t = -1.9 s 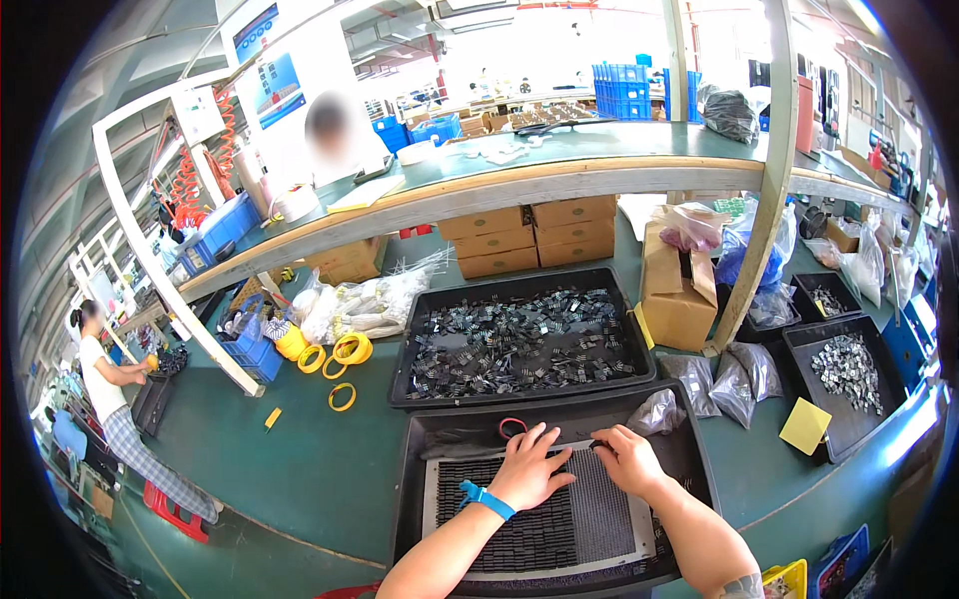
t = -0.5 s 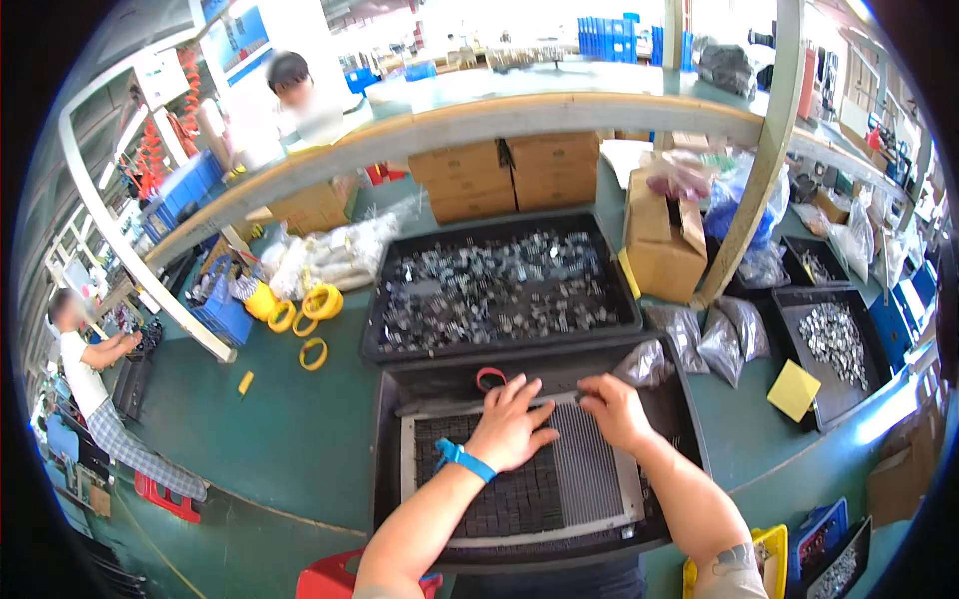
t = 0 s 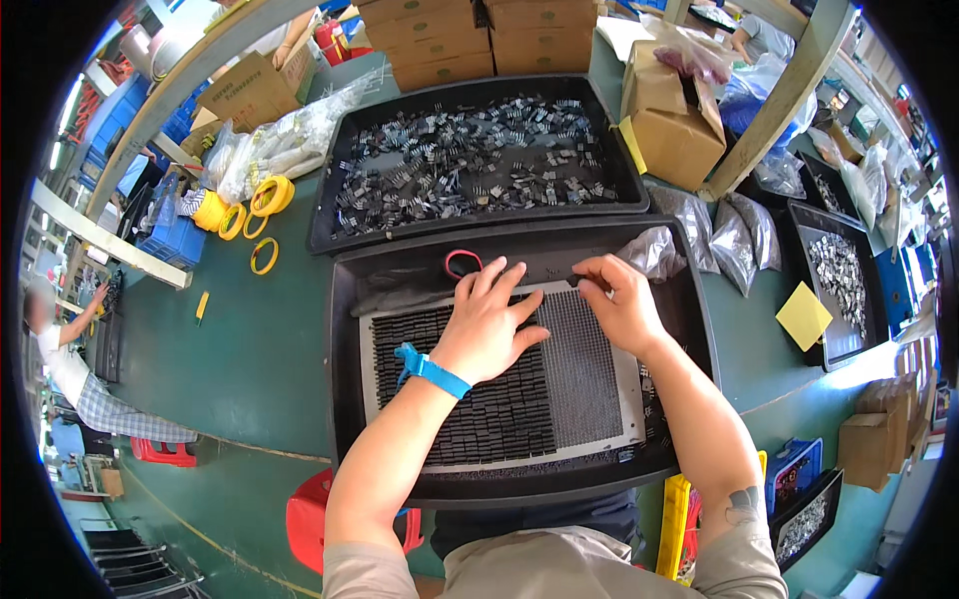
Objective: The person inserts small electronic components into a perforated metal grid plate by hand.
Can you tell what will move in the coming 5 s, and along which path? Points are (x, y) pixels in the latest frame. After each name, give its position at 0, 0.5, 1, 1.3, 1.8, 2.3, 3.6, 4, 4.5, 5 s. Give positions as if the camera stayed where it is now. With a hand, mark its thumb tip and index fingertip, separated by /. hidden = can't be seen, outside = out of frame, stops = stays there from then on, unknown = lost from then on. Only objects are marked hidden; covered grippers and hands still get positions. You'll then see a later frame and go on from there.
small black electronic component: (574, 280) (559, 290) (554, 297) (549, 299) (548, 298) (548, 299) (548, 303) (544, 304) (543, 298) (538, 295)
right hand: (584, 286)/(579, 267) (569, 296)/(561, 278) (562, 305)/(561, 295) (557, 306)/(558, 297) (556, 307)/(556, 296) (554, 306)/(562, 297) (555, 304)/(560, 302) (554, 305)/(559, 302) (553, 298)/(563, 298) (566, 319)/(554, 309)

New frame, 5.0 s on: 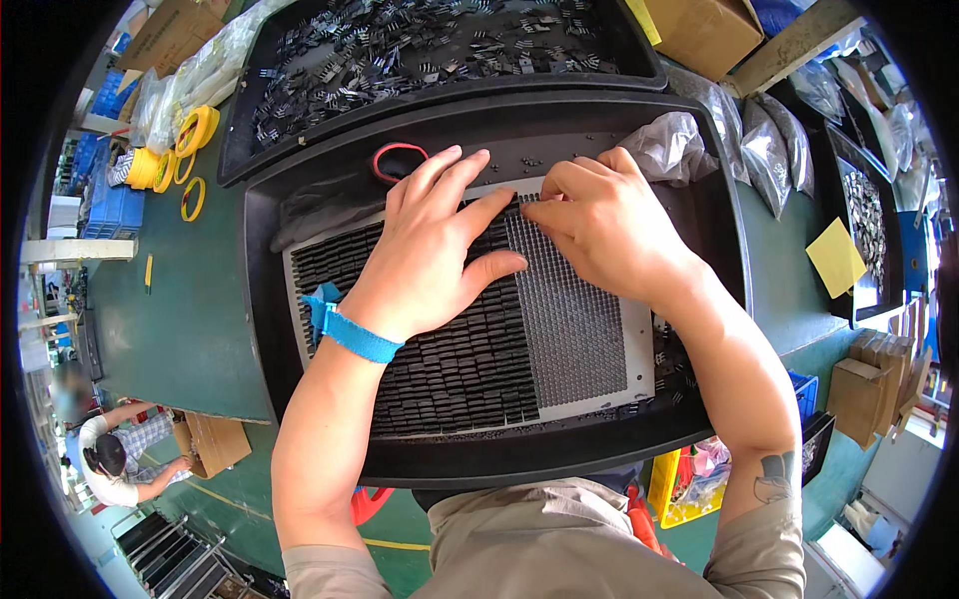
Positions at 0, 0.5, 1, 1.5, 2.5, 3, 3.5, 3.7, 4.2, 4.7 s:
small black electronic component: hidden hidden hidden (595, 231) (527, 203) (523, 204) (521, 199) (519, 198) (518, 197) hidden
right hand: (553, 230)/(535, 217) (629, 181)/(619, 159) (691, 307)/(689, 290) (608, 231)/(597, 209) (550, 216)/(540, 203) (547, 217)/(537, 207) (548, 220)/(531, 209) (547, 221)/(530, 210) (538, 222)/(531, 211) (526, 217)/(540, 195)

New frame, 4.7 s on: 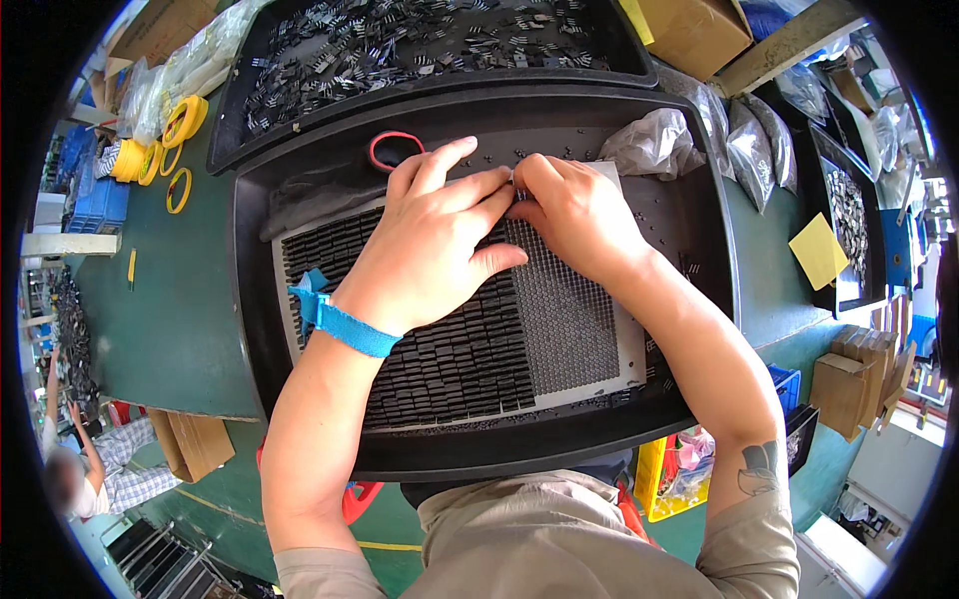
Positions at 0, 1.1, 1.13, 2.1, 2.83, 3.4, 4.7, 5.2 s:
small black electronic component: hidden (654, 235) (633, 228) (517, 198) (518, 198) (518, 205) hidden hidden
right hand: (516, 207)/(532, 185) (656, 253)/(648, 229) (639, 247)/(631, 217) (534, 215)/(529, 203) (533, 212)/(530, 206) (539, 217)/(531, 211) (596, 201)/(567, 162) (669, 302)/(674, 291)

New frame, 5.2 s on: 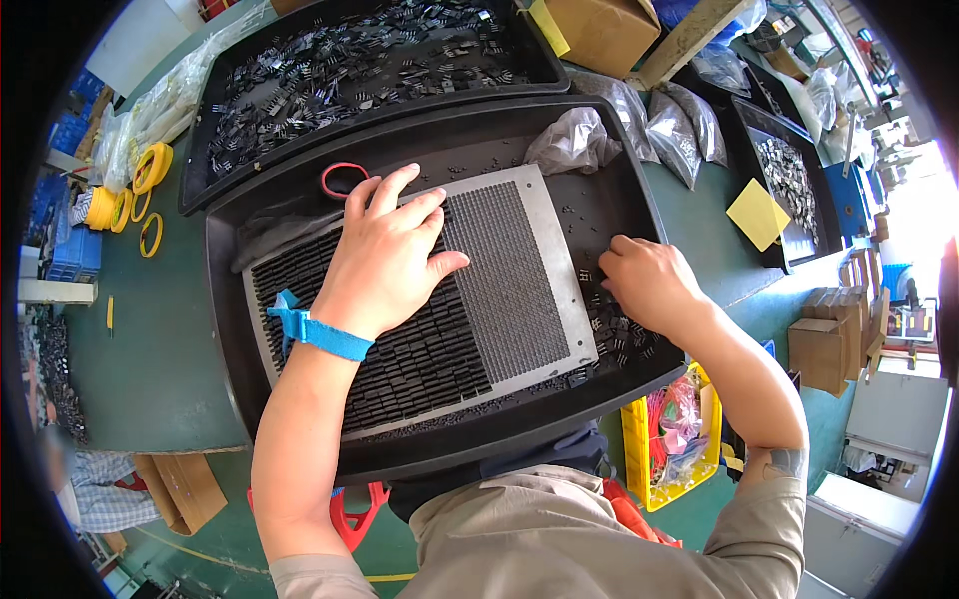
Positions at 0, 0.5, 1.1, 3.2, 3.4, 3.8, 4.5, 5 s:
small black electronic component: hidden hidden (467, 220) (450, 213) (451, 212) (448, 211) (454, 206) (444, 200)
right hand: (613, 285)/(615, 274) (613, 279)/(610, 266) (485, 215)/(472, 208) (478, 231)/(463, 219) (472, 225)/(462, 219) (463, 229)/(462, 222) (464, 228)/(478, 207) (486, 226)/(457, 196)

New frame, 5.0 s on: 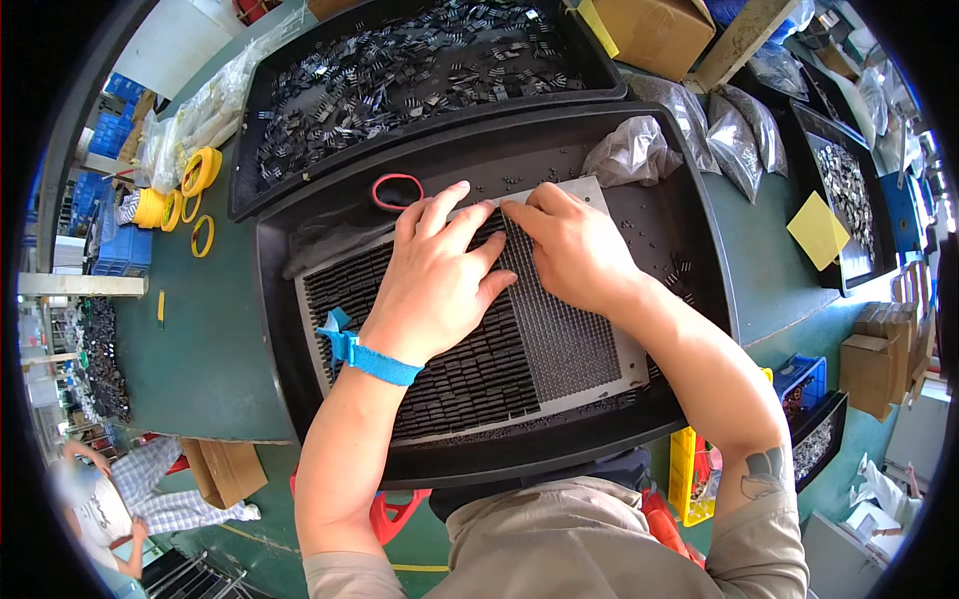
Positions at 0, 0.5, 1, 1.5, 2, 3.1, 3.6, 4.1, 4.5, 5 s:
small black electronic component: hidden hidden hidden hidden hidden (541, 219) (513, 234) (510, 233) (509, 235) (505, 239)
left hand: (502, 277)/(496, 242) (497, 276)/(492, 241) (482, 293)/(479, 248) (482, 296)/(474, 250) (487, 288)/(477, 245) (482, 267)/(497, 239) stops
right hand: (541, 239)/(512, 208) (570, 199)/(543, 175) (684, 346)/(675, 318) (667, 365)/(666, 353) (675, 344)/(673, 324) (544, 229)/(538, 218) (532, 241)/(524, 230) (531, 243)/(523, 234) (535, 253)/(524, 238) (529, 257)/(517, 246)

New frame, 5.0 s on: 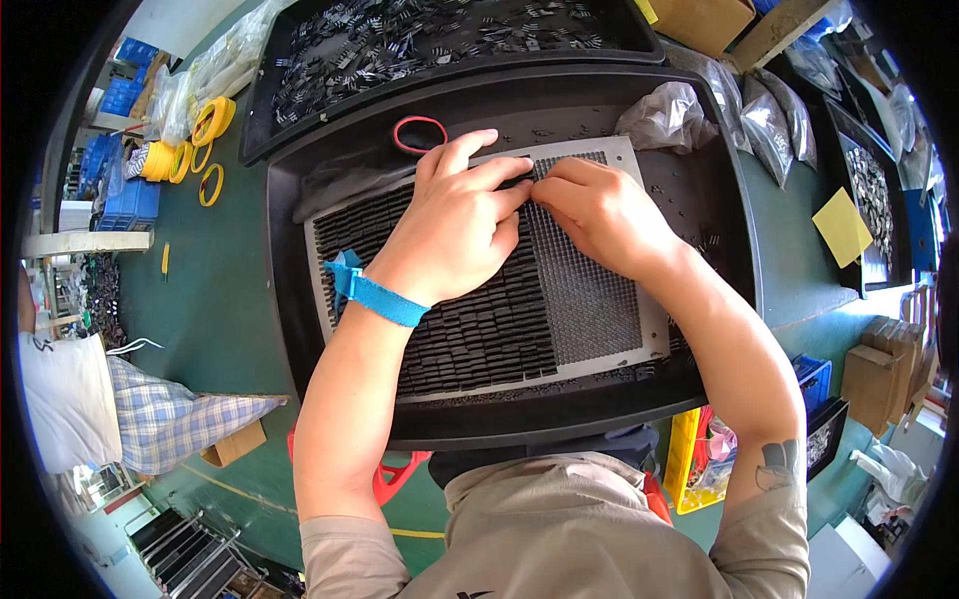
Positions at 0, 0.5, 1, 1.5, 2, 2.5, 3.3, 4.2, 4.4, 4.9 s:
small black electronic component: hidden hidden hidden hidden hidden (687, 234) (547, 195) stops
right hand: (556, 211)/(545, 198) (546, 211)/(542, 197) (545, 211)/(541, 198) (540, 201)/(558, 179) (686, 279)/(685, 253) (697, 243)/(693, 234) (566, 202)/(560, 194) (556, 207)/(548, 195) (565, 211)/(545, 194) (564, 209)/(544, 192)

